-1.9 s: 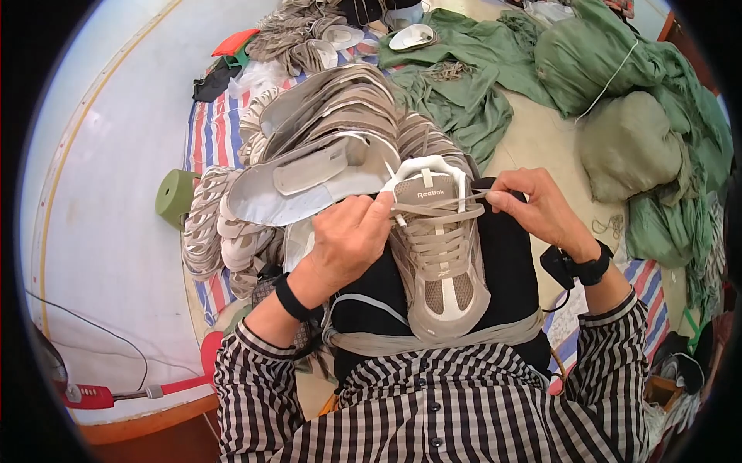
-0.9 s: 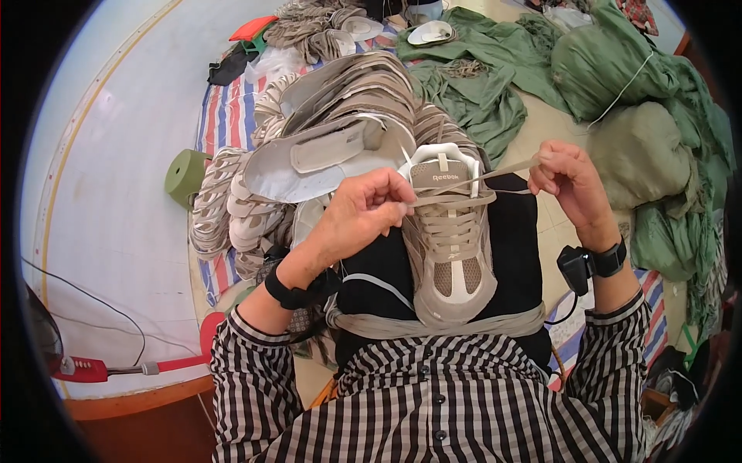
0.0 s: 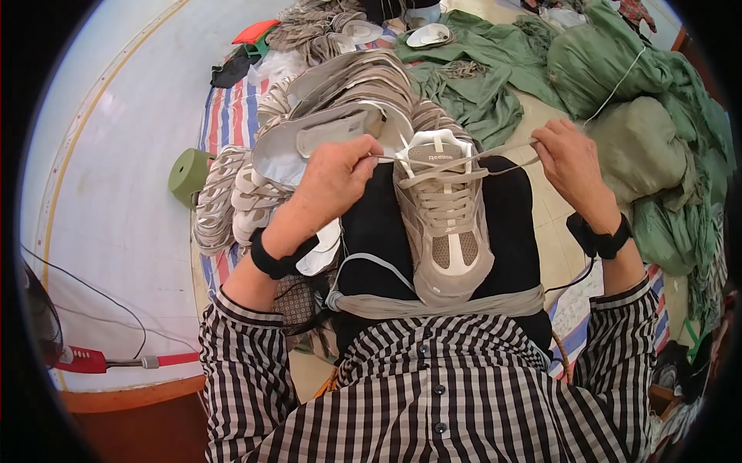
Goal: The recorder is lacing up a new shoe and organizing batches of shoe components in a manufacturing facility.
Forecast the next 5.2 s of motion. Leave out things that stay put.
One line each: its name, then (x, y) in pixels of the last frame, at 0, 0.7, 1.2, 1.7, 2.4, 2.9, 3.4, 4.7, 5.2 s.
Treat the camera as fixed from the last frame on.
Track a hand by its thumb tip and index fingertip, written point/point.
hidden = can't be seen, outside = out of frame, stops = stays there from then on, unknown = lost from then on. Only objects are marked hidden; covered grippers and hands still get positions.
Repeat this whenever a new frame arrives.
left hand: (368, 159)/(372, 153) (313, 193)/(320, 185) (286, 212)/(291, 204) (265, 234)/(267, 231) (384, 161)/(386, 162) (388, 168)/(390, 168) (389, 177)/(392, 178) (406, 175)/(410, 160) (397, 185)/(401, 183)
right hand: (538, 145)/(540, 142) (555, 144)/(555, 145) (575, 156)/(575, 159) (576, 167)/(573, 168) (486, 156)/(481, 156) (483, 168)/(487, 166) (486, 167)/(482, 162) (483, 167)/(488, 167) (454, 154)/(448, 148)

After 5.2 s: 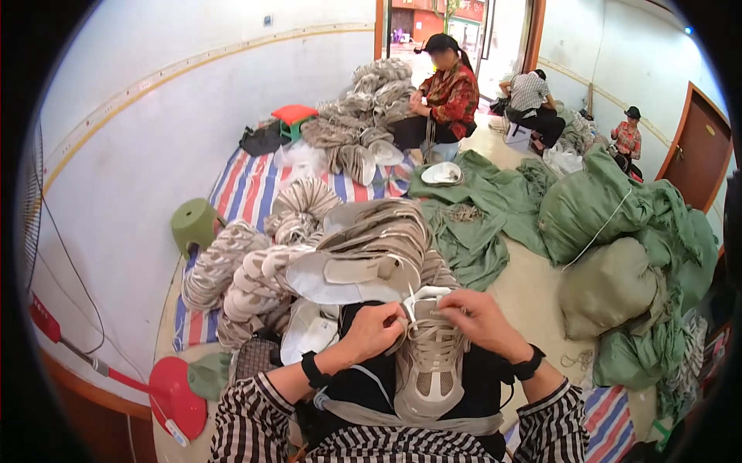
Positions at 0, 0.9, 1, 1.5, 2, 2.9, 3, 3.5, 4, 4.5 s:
beige Reebok shoe upper with laces: (431, 359) (436, 359) (441, 353) (445, 351) (434, 353) stops
left hand: (398, 322)/(401, 321) (418, 310)/(417, 311) (418, 310)/(417, 313) (429, 308)/(427, 305) (401, 304)/(401, 310) (403, 320)/(412, 314) (395, 314)/(405, 307) (415, 306)/(396, 312) (401, 326)/(398, 326) (393, 332)/(401, 325)
right hand: (449, 309)/(446, 304) (436, 312)/(435, 308) (436, 305)/(434, 305) (432, 304)/(435, 305) (461, 294)/(462, 292) (507, 302)/(507, 294) (488, 316)/(486, 304) (475, 299)/(473, 292) (452, 316)/(451, 311) (455, 317)/(458, 315)

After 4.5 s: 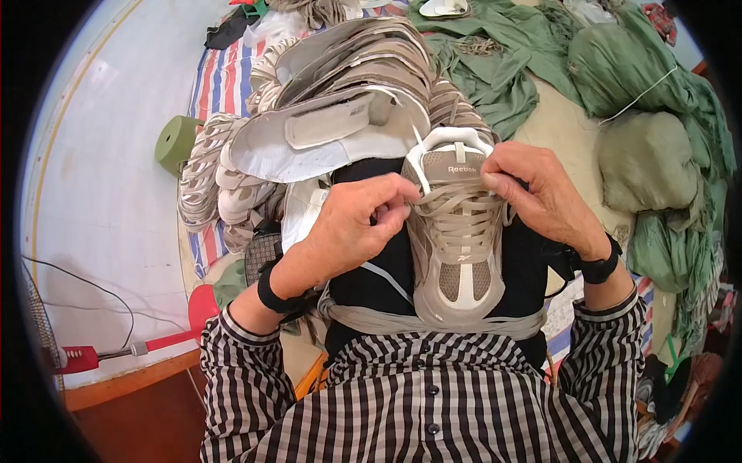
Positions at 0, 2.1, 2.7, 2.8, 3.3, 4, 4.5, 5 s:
left hand: (399, 207)/(408, 194) (413, 198)/(421, 189) (416, 147)/(424, 144) (441, 140)/(446, 139) (468, 175)/(479, 176) (473, 177)/(472, 172) (312, 188)/(307, 189) (294, 197)/(293, 203)
right hand: (491, 179)/(495, 175) (547, 152)/(557, 178) (520, 160)/(521, 148) (518, 177)/(515, 163) (507, 186)/(505, 181) (505, 171)/(500, 175) (512, 171)/(506, 176) (504, 190)/(506, 183)

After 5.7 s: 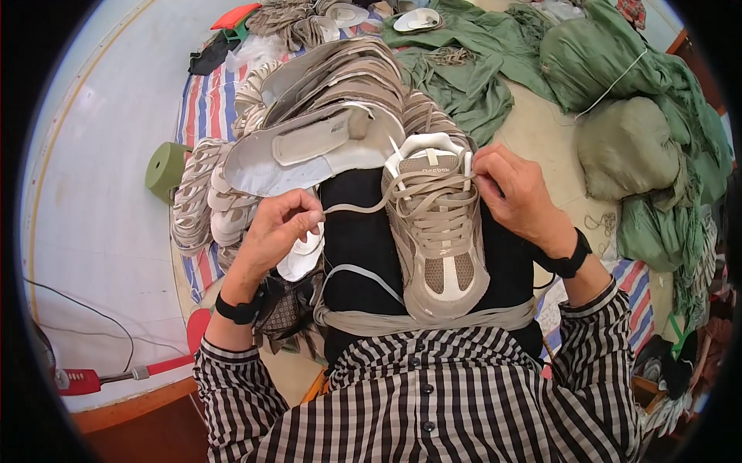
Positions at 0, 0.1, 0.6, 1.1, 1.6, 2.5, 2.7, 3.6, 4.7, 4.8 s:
beige Reebok shoe upper with laces: (438, 229) (438, 229) (438, 230) (438, 226) (438, 223) (446, 202) (455, 191) hidden hidden hidden
nested stack of unlaced beige shoe uppers: (325, 110) (325, 110) (325, 110) (325, 110) (330, 105) (322, 113) (321, 114) (356, 77) (371, 98) (348, 96)
left hand: (319, 213)/(318, 219) (318, 221)/(317, 230) (235, 223)/(254, 249) (297, 174)/(298, 132) (291, 115)/(283, 105) (311, 88)/(311, 83) (315, 82)/(316, 78) (398, 148)/(403, 112) (305, 203)/(346, 153) (306, 193)/(345, 147)
right hand: (479, 178)/(480, 170) (478, 175)/(481, 168) (476, 187)/(474, 179) (496, 251)/(484, 213) (490, 223)/(481, 185) (487, 212)/(485, 175) (503, 194)/(499, 152) (367, 225)/(362, 207) (390, 164)/(409, 131) (404, 154)/(415, 121)

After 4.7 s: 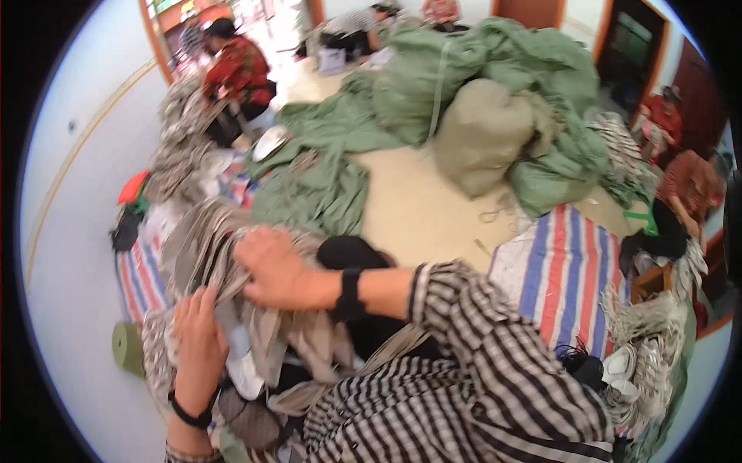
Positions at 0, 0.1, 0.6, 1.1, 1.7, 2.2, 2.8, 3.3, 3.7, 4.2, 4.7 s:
beige Reebok shoe upper with laces: hidden hidden (310, 336) (327, 346) (337, 337) hidden hidden hidden hidden hidden hidden
nested stack of unlaced beige shoe uppers: (215, 249) (203, 253) (201, 255) (207, 256) (202, 251) (222, 246) (210, 268) (202, 270) (208, 269) (197, 277) (213, 284)
unlaced beige Reebok shoe upper: (269, 326) (268, 323) (277, 300) (288, 308) (301, 315) (306, 321) (313, 314) stops
left hand: (207, 325)/(212, 288) (205, 320)/(211, 285) (209, 297)/(217, 270) (190, 272)/(196, 253) (212, 275)/(214, 260) (175, 256)/(175, 250) (192, 295)/(182, 267) (242, 245)/(244, 233) (233, 245)/(239, 234) (246, 277)/(238, 247) (204, 269)/(198, 267)
right hand: (248, 283)/(246, 258) (255, 272)/(250, 248) (260, 248)/(260, 217) (297, 274)/(294, 240) (269, 296)/(267, 278) (287, 300)/(288, 281) (271, 278)/(273, 264) (275, 285)/(275, 269) (274, 282)/(273, 269) (254, 250)/(249, 239) (250, 258)/(236, 232)

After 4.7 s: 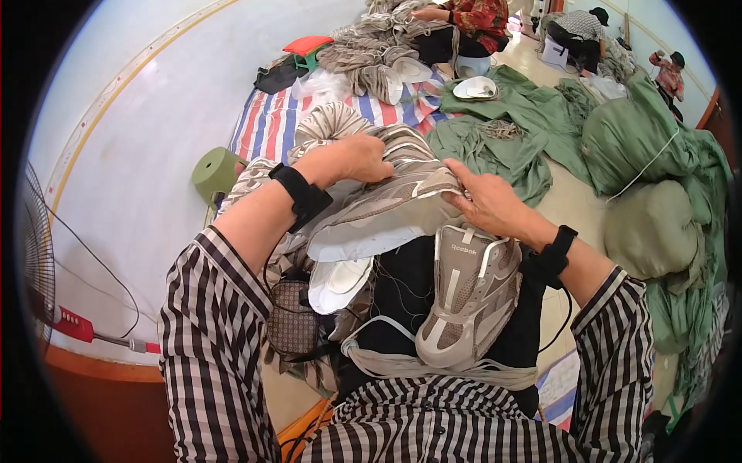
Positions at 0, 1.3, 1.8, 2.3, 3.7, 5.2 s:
nested stack of unlaced beige shoe uppers: (383, 191) (389, 194) (381, 180) (386, 180) (387, 210) (387, 210)
unlaced beige Reebok shoe upper: (467, 295) (471, 290) (470, 291) (469, 290) (466, 311) (372, 230)
left hand: (381, 170)/(372, 161) (359, 189)/(378, 168) (378, 230)/(398, 207) (375, 239)/(396, 215) (455, 266)/(449, 266) (387, 214)/(407, 203)
right hand: (448, 199)/(448, 161) (470, 232)/(464, 220) (472, 231)/(468, 218) (470, 230)/(473, 220) (486, 272)/(478, 244) (468, 238)/(450, 227)

